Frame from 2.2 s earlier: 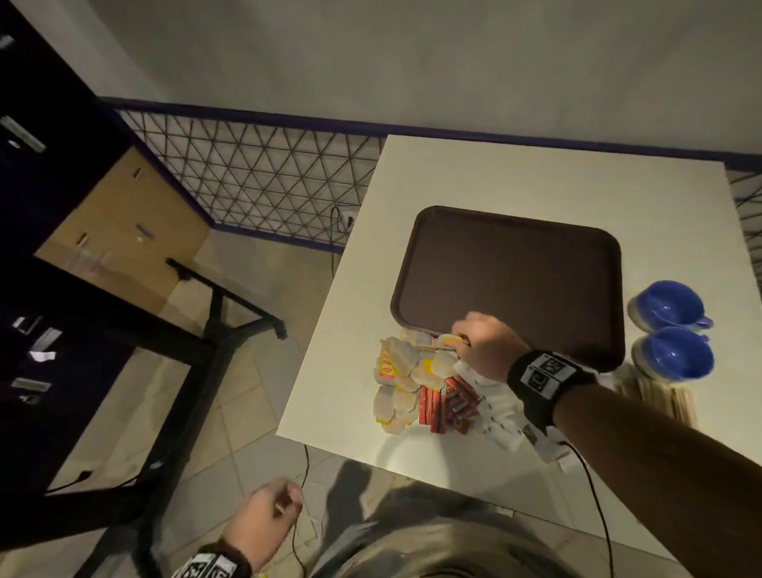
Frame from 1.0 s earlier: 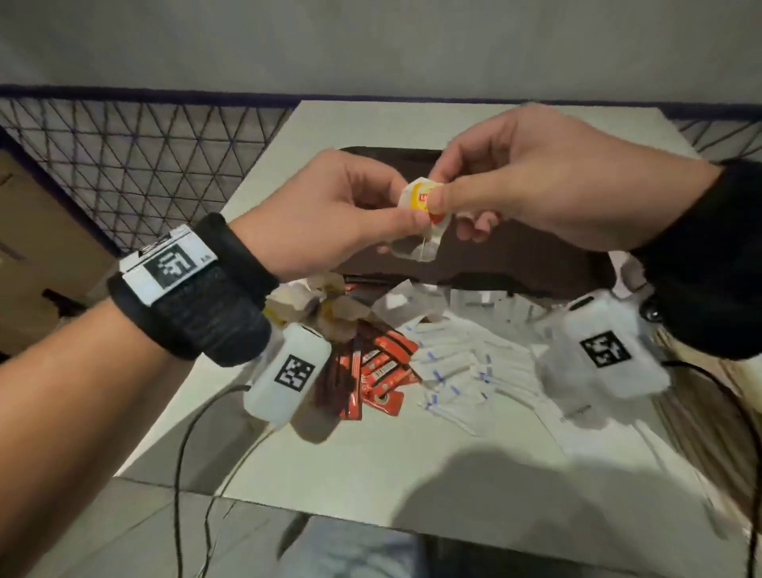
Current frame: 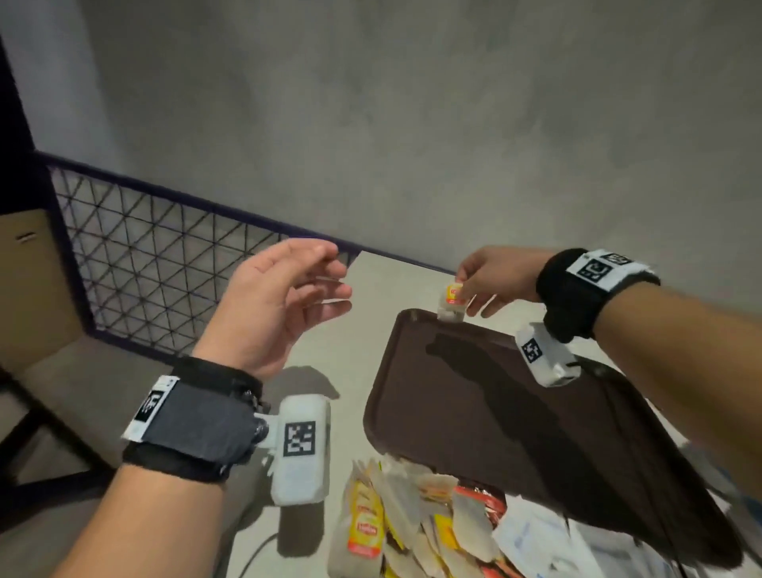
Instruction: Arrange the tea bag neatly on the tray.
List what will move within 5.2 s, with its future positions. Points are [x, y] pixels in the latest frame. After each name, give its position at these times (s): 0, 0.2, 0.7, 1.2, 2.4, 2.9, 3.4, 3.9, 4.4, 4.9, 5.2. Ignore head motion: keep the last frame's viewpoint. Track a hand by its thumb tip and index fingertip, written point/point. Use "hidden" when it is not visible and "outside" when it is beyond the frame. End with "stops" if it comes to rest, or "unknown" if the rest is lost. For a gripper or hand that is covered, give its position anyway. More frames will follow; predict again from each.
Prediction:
tea bag with yellow tag: [451, 303] [425, 313] [415, 318] [422, 316] stops
tea bag with yellow tag: hidden hidden hidden hidden [493, 359] [483, 367] [445, 328] [476, 372] [502, 414] [487, 404] [485, 392]
left hand: [324, 250]/[337, 251] [344, 277]/[354, 278] [371, 294]/[375, 302] [380, 276]/[387, 289] [465, 329]/[467, 321] [468, 337]/[469, 336] [420, 293]/[428, 293] [469, 336]/[478, 344] [491, 375]/[487, 376] [476, 351]/[483, 356] [468, 337]/[468, 336]
right hand: [462, 299]/[460, 293] [433, 311]/[433, 307] [422, 308]/[432, 308] [425, 486]/[428, 458] [483, 366]/[479, 349] [470, 353]/[474, 358] [467, 377]/[471, 382] [495, 342]/[482, 341] [502, 349]/[474, 347] [483, 371]/[474, 336] [477, 356]/[469, 338]

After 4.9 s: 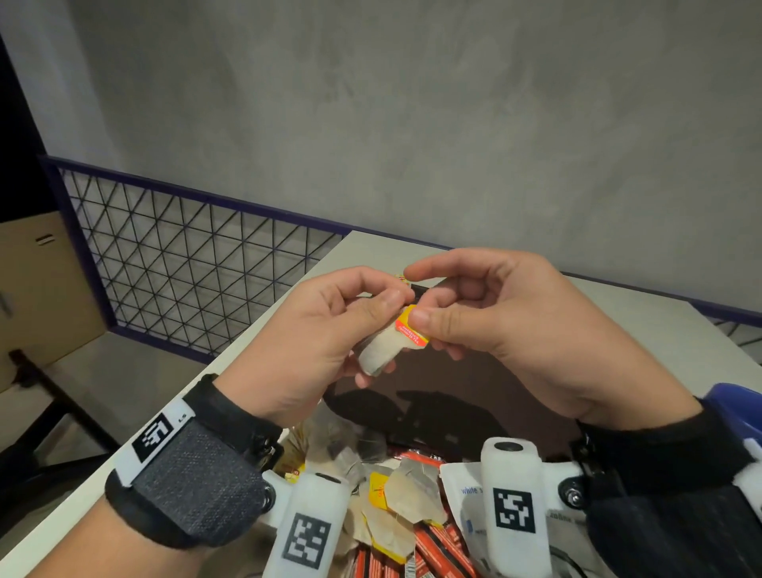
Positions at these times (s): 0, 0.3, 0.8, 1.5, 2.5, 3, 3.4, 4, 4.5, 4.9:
tea bag with yellow tag: [389, 343] [393, 332] [406, 307] [416, 315] [404, 273] [396, 293] [391, 289] [397, 286] stops
tea bag with yellow tag: hidden hidden hidden hidden hidden hidden hidden [408, 494] [417, 467] [416, 371]
left hand: [402, 295]/[415, 303] [391, 279]/[403, 284] [406, 316]/[404, 302] [406, 317]/[406, 318] [313, 251]/[301, 243] [322, 265]/[315, 260] [323, 269]/[314, 264] [316, 258]/[310, 260] [342, 267]/[340, 268] [407, 304]/[412, 314]
right hand: [412, 318]/[409, 282] [409, 303]/[405, 286] [420, 285]/[418, 278] [423, 294]/[428, 272] [406, 269]/[410, 267] [397, 291]/[403, 283] [392, 307]/[398, 291] [383, 444]/[402, 422] [413, 456]/[415, 470] [426, 361]/[410, 325]

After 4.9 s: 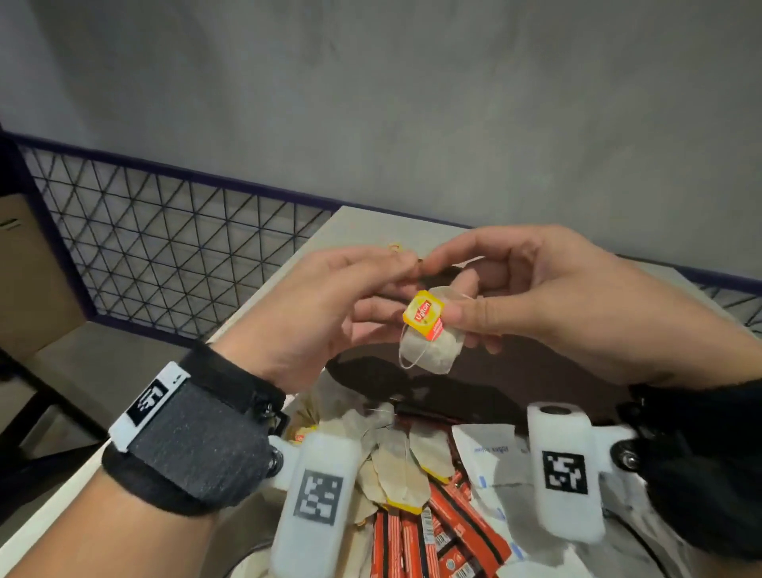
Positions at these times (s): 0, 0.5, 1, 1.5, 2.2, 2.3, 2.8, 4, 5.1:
tea bag with yellow tag: [432, 331] [437, 306] [440, 304] [448, 309] [424, 284] [422, 286] [429, 292] [399, 262] [392, 260]
left hand: [419, 265]/[422, 276] [434, 297]/[438, 300] [426, 300]/[439, 292] [434, 308]/[437, 289] [411, 281]/[407, 282] [411, 281]/[407, 281] [424, 287]/[419, 279] [294, 210]/[299, 212] [315, 220]/[316, 224]
right hand: [446, 319]/[423, 285] [456, 286]/[451, 246] [455, 264]/[456, 284] [452, 278]/[452, 281] [456, 273]/[455, 276] [453, 272]/[451, 274] [443, 256]/[440, 251] [402, 260]/[404, 257] [377, 313]/[392, 303]

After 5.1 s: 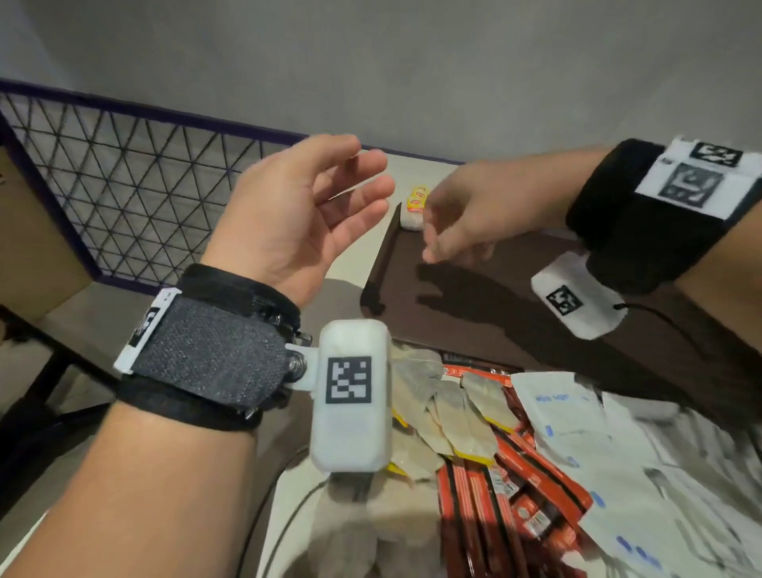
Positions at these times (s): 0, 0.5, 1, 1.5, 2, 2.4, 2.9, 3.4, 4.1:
small bunch of tea bags with yellow tags: hidden [474, 426] [470, 409] [483, 370] [540, 271] [523, 245] [535, 234] [519, 217] [511, 213]
left hand: [357, 145]/[358, 149] [374, 139]/[369, 145] [387, 146]/[386, 150] [414, 152]/[412, 159] [554, 201]/[545, 232] [520, 209]/[519, 221] [520, 213]/[521, 220] [506, 204]/[503, 205] [505, 187]/[493, 186]
right hand: [420, 258]/[434, 248] [450, 482]/[470, 409] [456, 414]/[484, 410] [491, 369]/[485, 372] [546, 269]/[510, 212] [539, 268]/[497, 166] [550, 206]/[540, 145] [558, 198]/[545, 183] [528, 192]/[534, 168]

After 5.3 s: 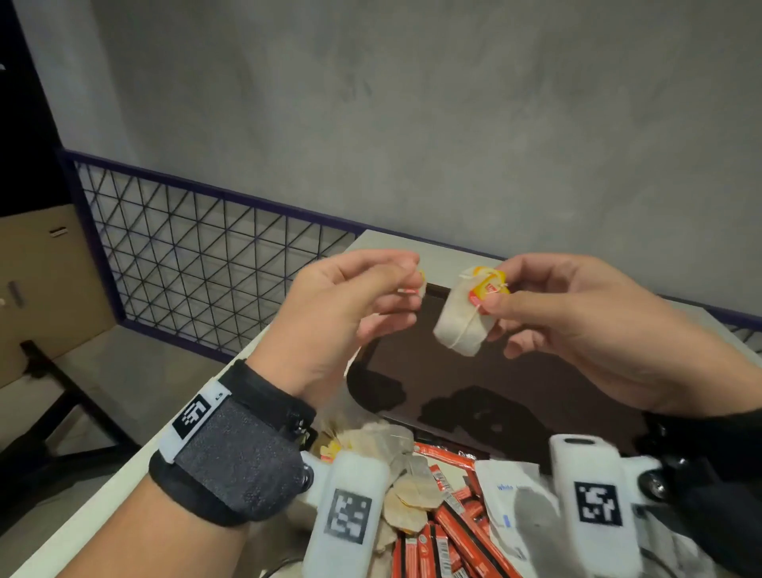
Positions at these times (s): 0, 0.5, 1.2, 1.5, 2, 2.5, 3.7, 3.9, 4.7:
small bunch of tea bags with yellow tags: [469, 311] [418, 301] [403, 295] [404, 295] [409, 292] stops
small bunch of tea bags with yellow tags: hidden hidden hidden hidden [361, 443] [416, 385] [456, 321] [459, 321] [460, 284]
left hand: [412, 269]/[421, 265] [336, 232]/[336, 237] [341, 242]/[344, 246] [333, 238]/[333, 241] [316, 226]/[312, 233] [359, 243]/[368, 250] [439, 301]/[456, 318] [441, 303]/[459, 319] [363, 244]/[379, 255]
right hand: [479, 307]/[476, 302] [429, 301]/[426, 297] [409, 317]/[409, 309] [402, 297]/[416, 294] [325, 481]/[356, 434] [429, 381]/[414, 335] [469, 311]/[478, 305] [464, 314]/[473, 297] [469, 281]/[472, 275]

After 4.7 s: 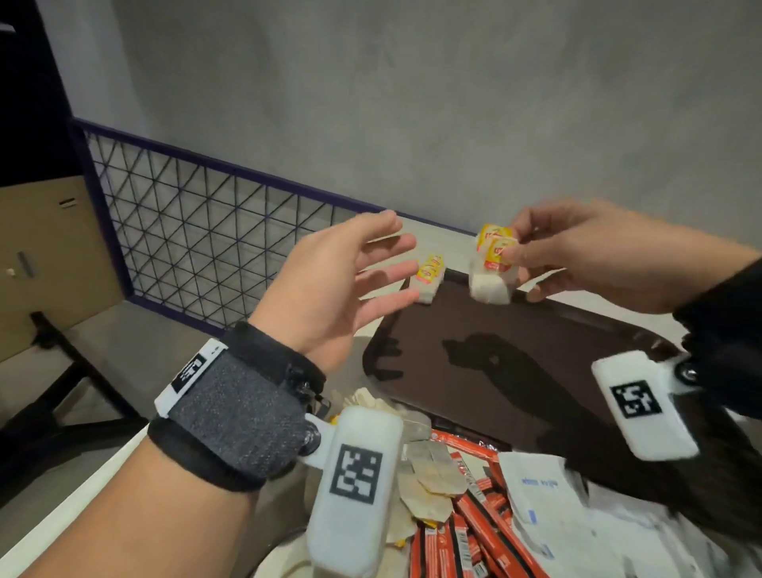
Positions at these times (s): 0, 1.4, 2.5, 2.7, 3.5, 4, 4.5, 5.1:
small bunch of tea bags with yellow tags: [493, 265] [426, 281] stops
small bunch of tea bags with yellow tags: hidden hidden [429, 478] [429, 478] [589, 300] [556, 307] [560, 298] [556, 286]
left hand: [392, 216]/[408, 229] [361, 203]/[370, 211] [346, 187]/[355, 199] [339, 176]/[348, 188] [637, 233]/[647, 280] [610, 303]/[635, 304] [607, 290]/[621, 276] [566, 270]/[582, 266]
right hand: [501, 263]/[505, 256] [444, 286]/[437, 286] [430, 339]/[439, 338] [425, 533]/[421, 456] [639, 305]/[632, 271] [645, 300]/[633, 265] [651, 290]/[645, 297] [647, 267]/[642, 275]

